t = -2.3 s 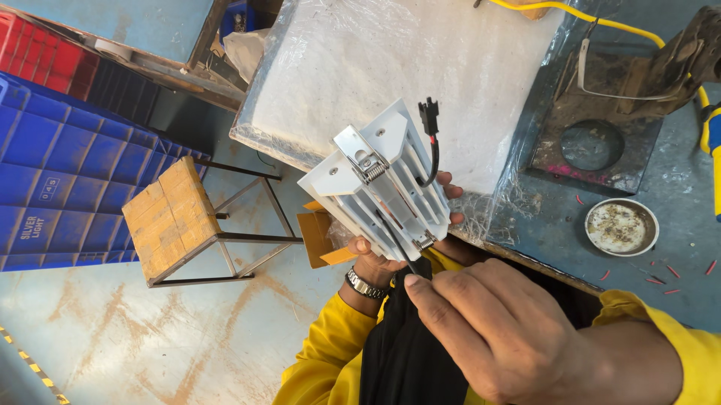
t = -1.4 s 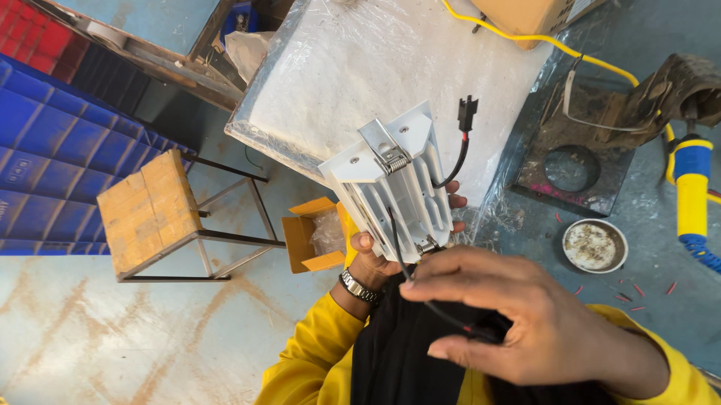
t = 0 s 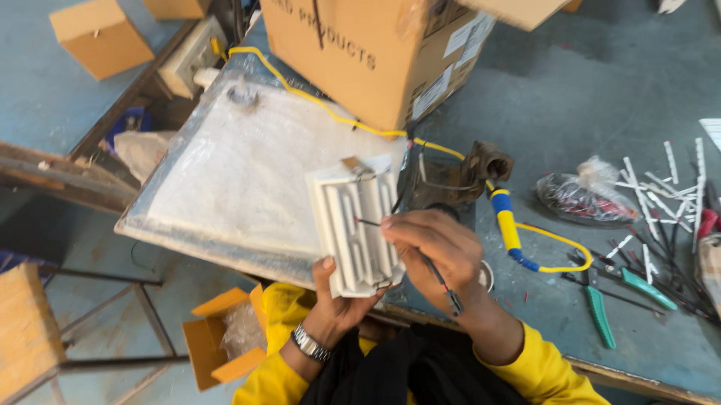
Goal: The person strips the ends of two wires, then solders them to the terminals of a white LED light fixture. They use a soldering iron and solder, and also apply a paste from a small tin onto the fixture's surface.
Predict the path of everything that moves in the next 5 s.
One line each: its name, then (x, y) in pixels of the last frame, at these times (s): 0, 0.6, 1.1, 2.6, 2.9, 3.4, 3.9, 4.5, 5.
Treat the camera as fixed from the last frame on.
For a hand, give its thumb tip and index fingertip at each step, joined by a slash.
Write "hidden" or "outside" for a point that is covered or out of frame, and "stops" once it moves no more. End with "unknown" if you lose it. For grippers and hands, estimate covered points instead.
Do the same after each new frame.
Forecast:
white LED light fixture: (358, 227) (367, 229) (367, 228) (374, 232) (377, 227) (385, 214) (350, 234) (333, 249) (337, 249)
black wire with connector: (419, 252) (411, 271) (408, 277) (424, 267) (426, 260) (435, 242) (372, 253) (355, 252) (354, 256)
left hand: (328, 257)/(375, 239) (337, 262)/(384, 235) (338, 259)/(379, 231) (353, 274)/(385, 254) (360, 277)/(379, 238) (384, 281)/(339, 212) (342, 291)/(303, 238) (342, 295)/(329, 241) (346, 297)/(336, 241)
right hand: (389, 233)/(391, 226) (389, 250)/(414, 249) (382, 257)/(410, 249) (386, 254)/(405, 248) (386, 257)/(409, 248) (443, 239)/(425, 212) (401, 242)/(382, 234) (399, 301)/(396, 295) (356, 259)/(358, 247)

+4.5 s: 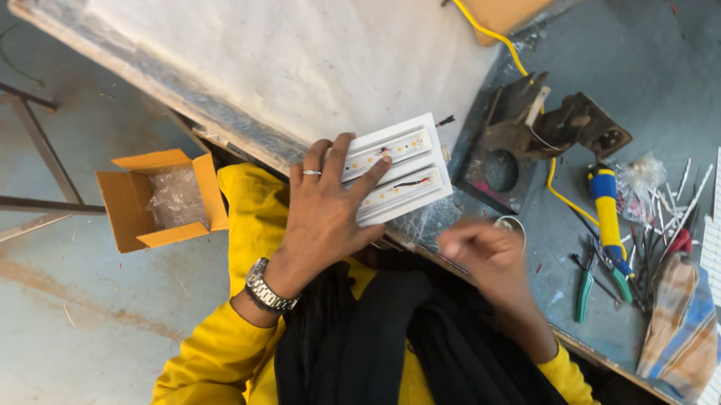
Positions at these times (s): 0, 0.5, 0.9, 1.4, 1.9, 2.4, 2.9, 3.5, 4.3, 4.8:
black wire with connector: (410, 183) (407, 188) (413, 188) (421, 182) (433, 184) (431, 183) (419, 185) (402, 194) (399, 207) (394, 207)
left hand: (374, 224)/(386, 161) (375, 226)/(391, 162) (398, 230)/(399, 163) (421, 191)/(427, 172) (427, 194)/(426, 188) (427, 190)/(423, 184) (414, 192)/(408, 190) (399, 198)/(397, 193) (392, 211)/(393, 207) (383, 221)/(386, 214)
right hand: (436, 248)/(431, 239) (409, 192)/(417, 180) (416, 186)/(428, 184) (447, 176)/(435, 169) (439, 192)/(447, 173) (434, 184)/(444, 183) (455, 190)/(456, 184) (425, 196)/(436, 187) (418, 224)/(433, 209) (460, 252)/(481, 242)

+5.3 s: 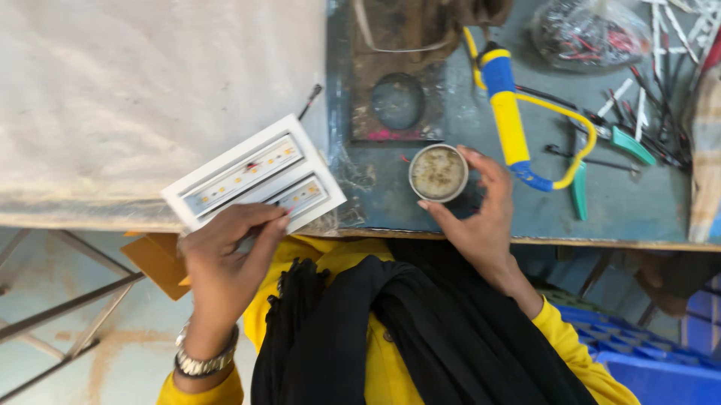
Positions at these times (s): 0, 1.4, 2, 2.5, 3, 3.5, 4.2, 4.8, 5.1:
black wire with connector: (279, 208) (310, 192) (310, 190) (305, 193) (285, 196) (281, 197) (289, 205) (264, 205) (248, 220)
small round tin of paste: (438, 173) (318, 188) (322, 186) (396, 161) (444, 160) (440, 160) (438, 163) (429, 166) (429, 166)
left hand: (282, 219)/(278, 209) (310, 196)/(292, 204) (308, 193)/(291, 205) (297, 199)/(293, 196) (280, 207)/(274, 203) (282, 213)/(272, 211) (288, 224)/(279, 213) (251, 218)/(242, 216) (236, 228)/(224, 234)
right hand: (423, 205)/(471, 154) (338, 199)/(340, 192) (338, 201)/(348, 185) (394, 188)/(437, 140) (436, 189)/(494, 141) (430, 190)/(483, 138) (426, 195)/(477, 140) (357, 178)/(345, 143) (326, 163)/(310, 125)

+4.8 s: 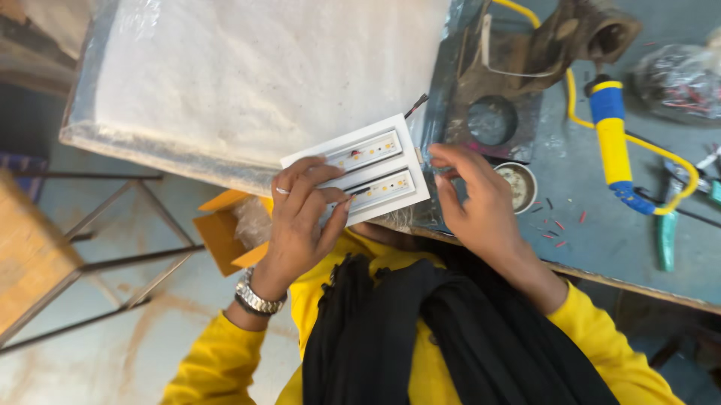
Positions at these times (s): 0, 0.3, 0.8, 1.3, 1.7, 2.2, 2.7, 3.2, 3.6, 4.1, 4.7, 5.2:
white LED light fixture: (356, 175) (346, 181) (305, 152) (345, 162) (361, 176) (385, 207) (387, 210) (384, 216) (382, 215) (371, 200) stops
black wire with connector: (358, 192) (330, 207) (258, 193) (317, 182) (341, 190) (401, 211) (387, 225) (396, 231) (381, 243) (360, 262) (366, 253) (366, 253)
left hand: (345, 202)/(339, 197) (327, 209)/(318, 211) (254, 194)/(251, 191) (297, 184)/(293, 179) (335, 182)/(331, 177) (388, 214)/(383, 206) (393, 229)/(386, 224) (390, 234)/(385, 229) (389, 232)/(385, 226) (376, 227)/(373, 221) (371, 220)/(364, 189) (372, 218)/(364, 175)
right hand: (441, 186)/(440, 151) (413, 168)/(407, 133) (357, 172)/(350, 122) (370, 195)/(367, 198) (380, 219)/(376, 209) (402, 255)/(400, 262) (384, 241)/(378, 231) (403, 283)/(388, 263) (433, 256)/(425, 237) (405, 239)/(403, 224) (405, 238)/(401, 220) (402, 238)/(388, 212)

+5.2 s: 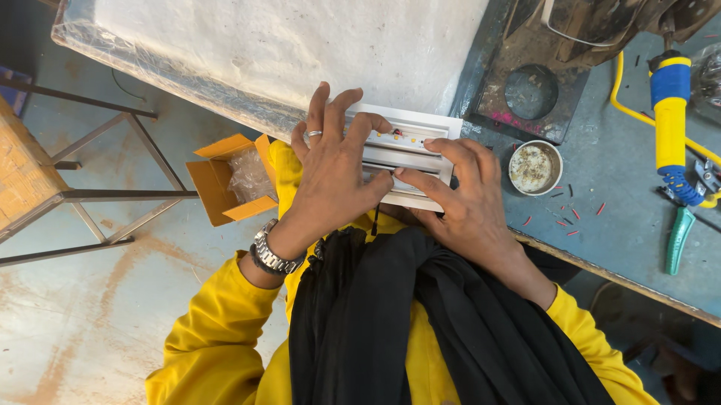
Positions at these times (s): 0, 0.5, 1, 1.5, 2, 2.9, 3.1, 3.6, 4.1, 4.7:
white LED light fixture: (385, 155) (388, 156) (385, 148) (391, 108) (393, 104) (386, 119) stops
left hand: (384, 178)/(383, 128) (384, 174)/(384, 128) (385, 159)/(387, 115) (388, 125)/(387, 89) (402, 116)/(401, 82) (399, 142)/(389, 97) (400, 142)/(387, 97) (398, 142)/(383, 98) stops
right hand: (410, 204)/(402, 172) (408, 200)/(400, 171) (416, 196)/(407, 159) (433, 158)/(417, 123) (431, 152)/(414, 119) (427, 163)/(414, 138) (427, 167)/(414, 139) (429, 169)/(413, 139) (434, 166)/(415, 138) (432, 168)/(421, 133)

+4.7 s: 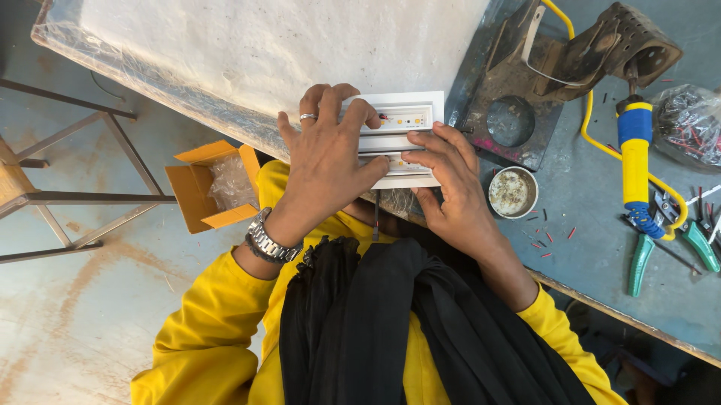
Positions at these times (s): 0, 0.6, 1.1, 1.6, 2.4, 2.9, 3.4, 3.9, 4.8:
yellow and blue soldering iron: (635, 158) (635, 158) (635, 158) (633, 160) (638, 297) (539, 240) (527, 234) (549, 240) (526, 243)
right hand: (416, 190)/(407, 157) (484, 214)/(509, 187) (584, 178)/(659, 147) (584, 148)/(649, 124) (599, 274)/(606, 252) (488, 213)/(496, 199) (479, 207)/(484, 194) (497, 210)/(503, 197) (473, 211)/(477, 199)

